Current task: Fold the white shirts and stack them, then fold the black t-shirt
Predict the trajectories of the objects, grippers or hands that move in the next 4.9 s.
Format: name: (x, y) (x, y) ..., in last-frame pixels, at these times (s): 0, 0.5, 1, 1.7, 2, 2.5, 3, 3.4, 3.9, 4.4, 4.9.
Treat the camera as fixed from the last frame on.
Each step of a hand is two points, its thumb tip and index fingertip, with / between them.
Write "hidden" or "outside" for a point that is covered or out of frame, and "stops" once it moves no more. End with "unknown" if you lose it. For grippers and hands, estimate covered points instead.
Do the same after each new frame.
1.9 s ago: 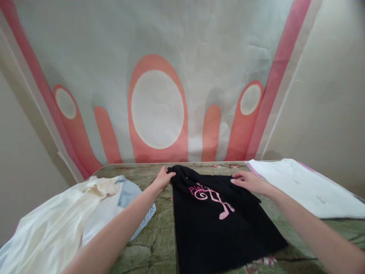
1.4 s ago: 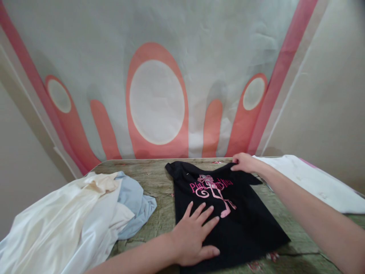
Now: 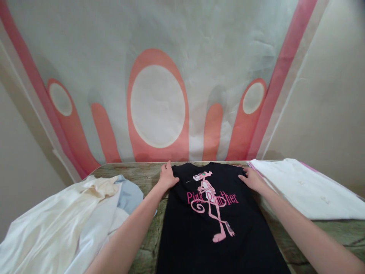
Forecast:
black Pink Panther t-shirt: (216, 210) (211, 205) (211, 205) (206, 202) (205, 202) (205, 202) (210, 199) (208, 198) (206, 200) (207, 199) (212, 202)
left hand: (178, 177)/(170, 162) (164, 171)/(163, 164) (171, 172)/(167, 167) (166, 166)/(165, 171) (165, 166)/(165, 170) (165, 166)/(165, 170) (166, 167)/(166, 169) (169, 168)/(166, 162) (180, 163)/(179, 159) (180, 156)/(177, 153) (184, 172)/(184, 171)
right hand: (241, 175)/(243, 170) (245, 172)/(243, 170) (246, 173)/(243, 169) (247, 173)/(246, 170) (240, 181)/(243, 183) (235, 187)/(242, 192) (246, 187)/(249, 191) (250, 210)/(249, 199) (250, 209)/(248, 200) (256, 223)/(244, 212) (281, 235)/(265, 227)

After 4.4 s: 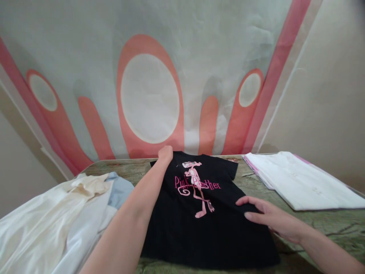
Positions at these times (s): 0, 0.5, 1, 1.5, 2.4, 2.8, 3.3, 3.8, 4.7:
black Pink Panther t-shirt: (201, 195) (205, 198) (205, 199) (212, 202) (209, 202) stops
left hand: (174, 152)/(172, 149) (178, 168)/(178, 167) (175, 206)/(178, 198) (172, 202)/(169, 204) (161, 168)/(163, 165) (161, 181)/(164, 173) (165, 183)/(171, 181) (158, 181)/(161, 182) (186, 177)/(181, 167)
right hand: (248, 218)/(237, 207) (273, 229)/(258, 221) (220, 173)/(218, 166) (220, 172)/(219, 166) (161, 247)/(161, 244) (163, 254)/(167, 254) (161, 262)/(166, 261) (162, 262)/(161, 263) outside

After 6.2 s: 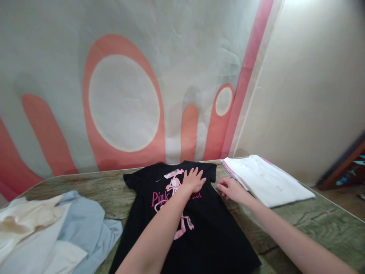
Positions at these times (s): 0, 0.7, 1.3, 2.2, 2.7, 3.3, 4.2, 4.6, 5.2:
black Pink Panther t-shirt: (179, 209) (179, 208) (181, 207) (186, 208) (189, 208) (187, 210) (189, 212) stops
left hand: (206, 178)/(203, 172) (212, 171)/(211, 171) (208, 165)/(207, 166) (211, 172)/(213, 172) (210, 194)/(212, 182) (201, 210)/(200, 192) (203, 254)/(201, 221) (179, 230)/(179, 208) (167, 219)/(167, 203)
right hand: (219, 185)/(219, 187) (223, 205)/(228, 208) (233, 218)/(229, 206) (252, 244)/(253, 236) (252, 242)/(246, 221) (257, 242)/(254, 242) (201, 185)/(201, 175) (195, 196)/(194, 183) (201, 195)/(202, 183)

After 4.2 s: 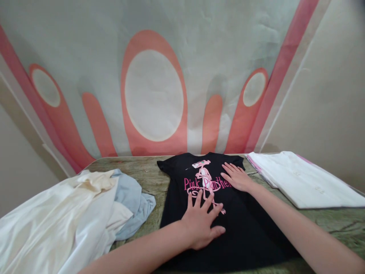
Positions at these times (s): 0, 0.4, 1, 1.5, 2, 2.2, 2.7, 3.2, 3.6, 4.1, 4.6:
left hand: (227, 230)/(224, 205) (204, 208)/(203, 191) (193, 199)/(192, 186) (172, 183)/(169, 184) (171, 185)/(169, 187) (171, 185)/(170, 187) (175, 182)/(171, 185) (193, 230)/(196, 203) (218, 251)/(208, 222) (182, 171)/(184, 168) (186, 151)/(188, 150)
right hand: (223, 174)/(223, 166) (217, 184)/(216, 172) (223, 183)/(223, 173) (185, 175)/(181, 171) (163, 173)/(163, 171) (165, 169)/(165, 169) (182, 156)/(182, 157) (194, 161)/(195, 160) (196, 160)/(195, 153) (202, 162)/(202, 160) (205, 162)/(203, 158)

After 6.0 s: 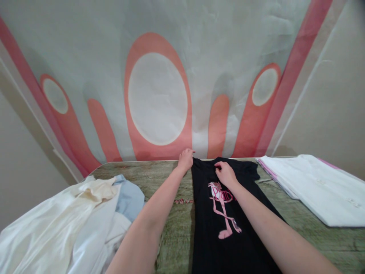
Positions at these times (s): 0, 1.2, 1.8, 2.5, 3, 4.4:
black Pink Panther t-shirt: (226, 207) (229, 208) (230, 207) (230, 208) (228, 200) (227, 194)
left hand: (192, 156)/(195, 153) (197, 171)/(197, 164) (202, 176)/(201, 168) (202, 174)/(201, 171) (205, 173)/(200, 164) (197, 186)/(200, 178)
right hand: (218, 168)/(215, 166) (213, 188)/(214, 190) (210, 190)/(210, 187) (217, 210)/(216, 195) (216, 202)/(214, 183) (219, 222)/(212, 206)

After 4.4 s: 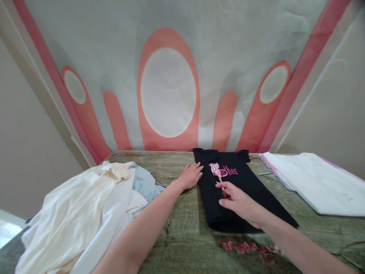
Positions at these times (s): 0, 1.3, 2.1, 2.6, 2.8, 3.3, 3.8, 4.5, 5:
left hand: (202, 174)/(204, 167) (202, 174)/(204, 168) (230, 228)/(217, 204) (216, 239)/(214, 230) (211, 235)/(210, 228) (209, 234)/(211, 233) (208, 240)/(211, 243) (213, 242)/(214, 240) (209, 240)/(210, 237)
right hand: (221, 201)/(215, 189) (230, 231)/(225, 234) (224, 196)/(221, 196) (225, 196)/(222, 195) (225, 194)/(222, 194) (213, 212)/(206, 193) (214, 204)/(208, 189) (214, 202)/(211, 188) (214, 203)/(212, 189)

